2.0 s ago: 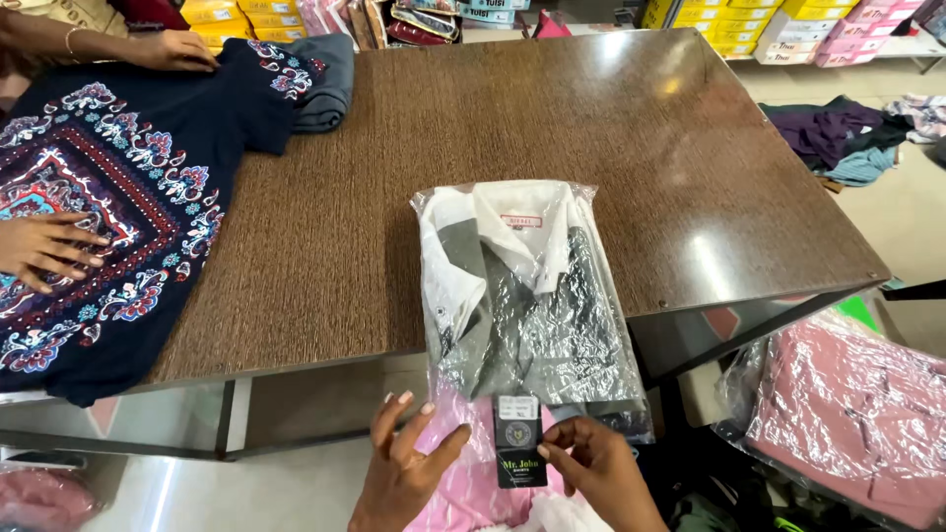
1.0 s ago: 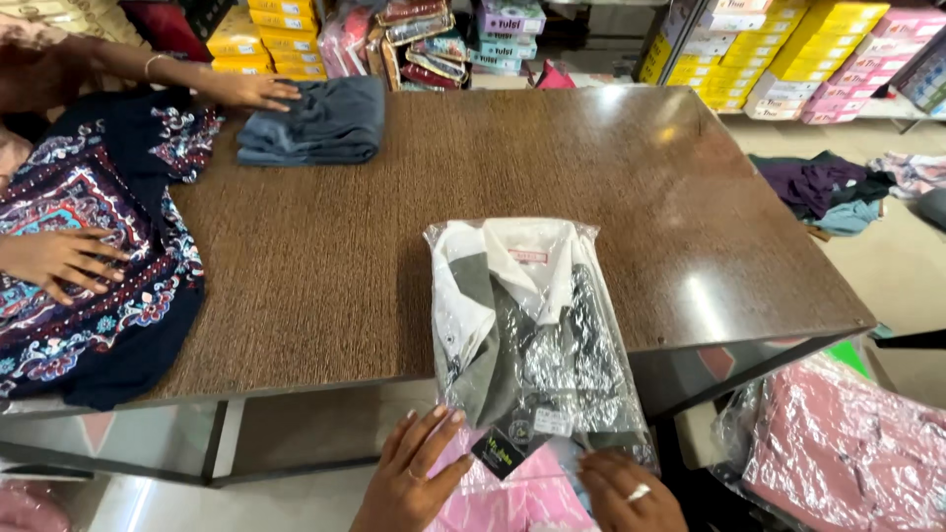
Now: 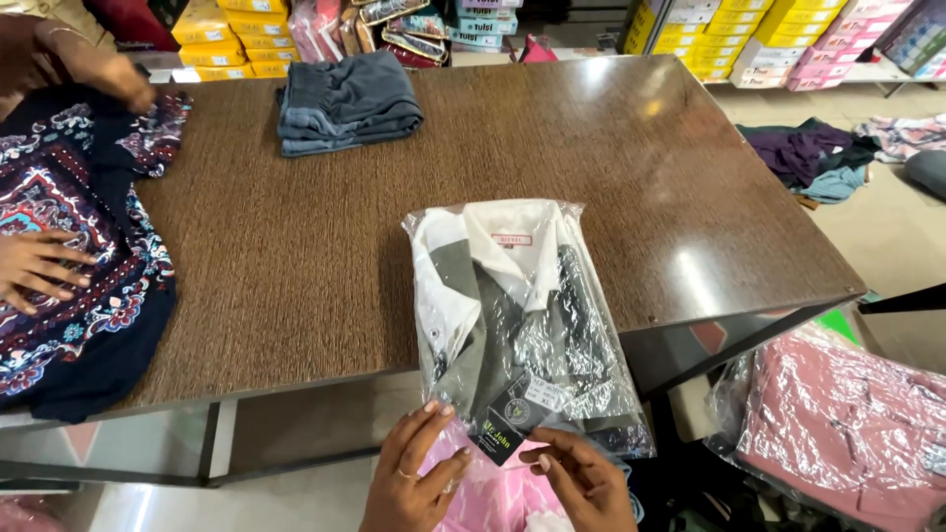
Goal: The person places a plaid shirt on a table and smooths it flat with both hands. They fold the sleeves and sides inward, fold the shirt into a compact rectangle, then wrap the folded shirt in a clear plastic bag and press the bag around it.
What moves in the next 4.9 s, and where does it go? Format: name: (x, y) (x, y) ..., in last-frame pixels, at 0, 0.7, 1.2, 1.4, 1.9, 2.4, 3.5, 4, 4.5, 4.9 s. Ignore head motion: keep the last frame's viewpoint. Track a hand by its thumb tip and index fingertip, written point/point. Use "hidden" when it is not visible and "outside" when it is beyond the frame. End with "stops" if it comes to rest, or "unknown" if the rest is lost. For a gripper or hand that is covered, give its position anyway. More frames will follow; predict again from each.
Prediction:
black brand tag with price sticker: (514, 414) (519, 407) (517, 403) (515, 401) (527, 394) (525, 399) (507, 391) (511, 392) (514, 395) (516, 401)
left hand: (462, 468)/(463, 453) (468, 472)/(462, 468) (471, 468)/(458, 472) (471, 466)/(459, 472) (464, 477)/(474, 460) (458, 466)/(454, 448) (477, 472)/(473, 462) stops
right hand: (547, 463)/(538, 435) (548, 461)/(545, 431) (543, 466)/(548, 431) (540, 462)/(545, 425) (535, 467)/(552, 417) (523, 473)/(533, 422) (501, 470)/(519, 395) (507, 472)/(526, 400) (514, 475)/(537, 400) (632, 474)/(634, 454)

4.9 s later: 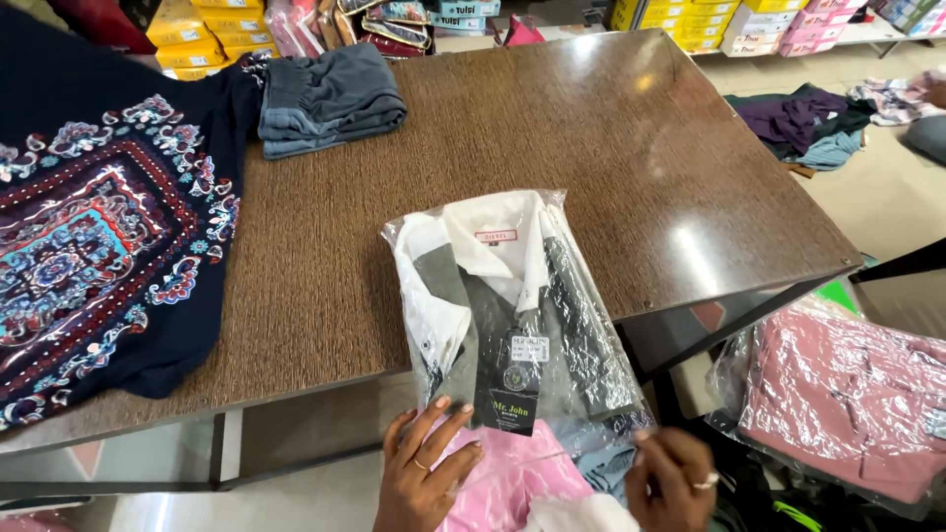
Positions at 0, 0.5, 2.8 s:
grey and white shirt in clear plastic bag: (510, 310) (507, 316) (800, 368)
left hand: (478, 457)/(470, 448) (467, 456)/(463, 446) (304, 479)/(319, 469)
right hand: (635, 451)/(636, 432) (629, 424)/(630, 392) (787, 432)/(804, 400)

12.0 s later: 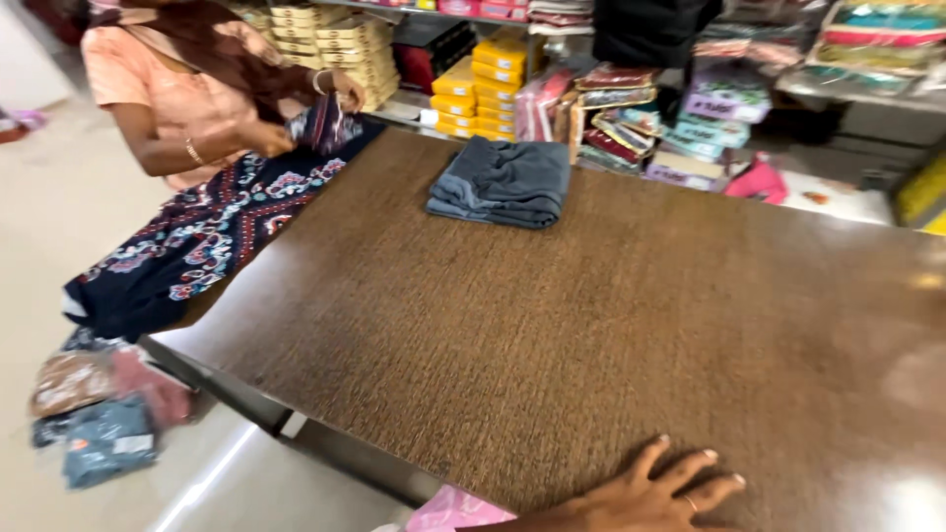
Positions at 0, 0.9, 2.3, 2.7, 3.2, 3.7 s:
blue and white plaid shirt: hidden outside outside outside outside (543, 488)
left hand: outside/(735, 527) outside outside outside outside (338, 415)/(333, 373)

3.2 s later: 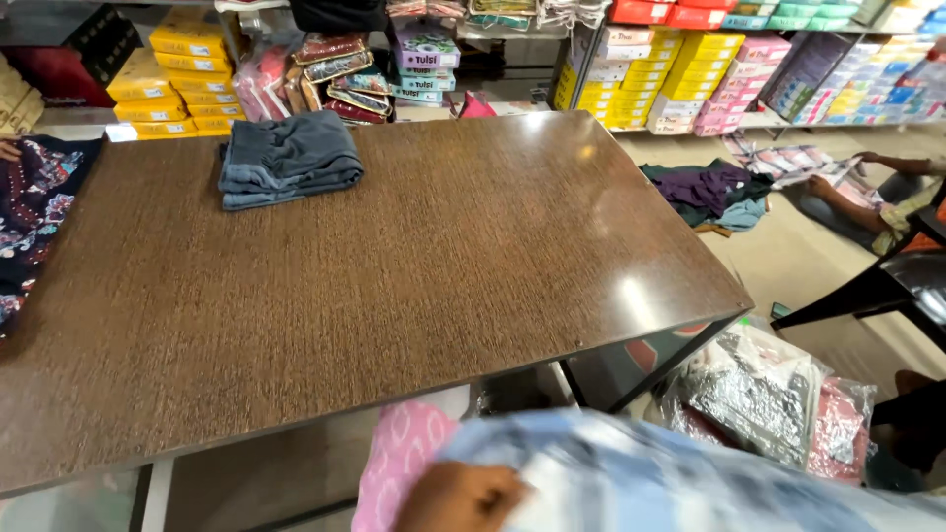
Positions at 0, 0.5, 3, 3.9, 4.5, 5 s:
blue and white plaid shirt: (636, 480) (600, 231) (444, 289) (460, 305) (491, 302) (490, 271)
left hand: (525, 495)/(519, 495) (327, 378)/(297, 349) (541, 363)/(541, 350) (407, 257)/(389, 227) (402, 247)/(375, 218) (394, 219)/(369, 192)
right hand: (759, 438)/(755, 426) (662, 167)/(688, 102) (471, 262)/(470, 251) (553, 317)/(573, 320) (571, 235)/(595, 208) (551, 191)/(569, 169)

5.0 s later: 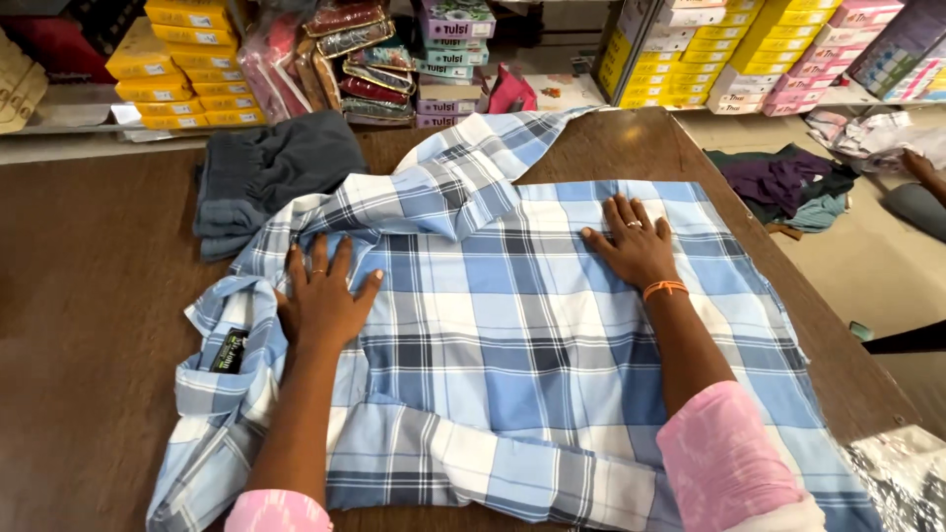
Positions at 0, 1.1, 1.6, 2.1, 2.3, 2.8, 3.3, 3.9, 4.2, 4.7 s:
blue and white plaid shirt: (503, 340) (509, 321) (523, 314) (519, 342) (514, 335) (505, 314) (518, 349) (512, 360) (526, 391) (525, 405)
left hand: (379, 276)/(347, 238) (208, 249)/(217, 251) outside (311, 423)/(290, 364) (309, 412)/(293, 354) (313, 392)/(288, 340) (272, 427)/(266, 385) outside outside outside
right hand: (584, 233)/(609, 199) (657, 448)/(647, 430) (683, 398)/(678, 389) (749, 376)/(753, 354) (677, 356)/(706, 310) (673, 325)/(690, 284) (753, 371)/(762, 342) (800, 469)/(807, 450) (893, 504)/(894, 522) (920, 467)/outside

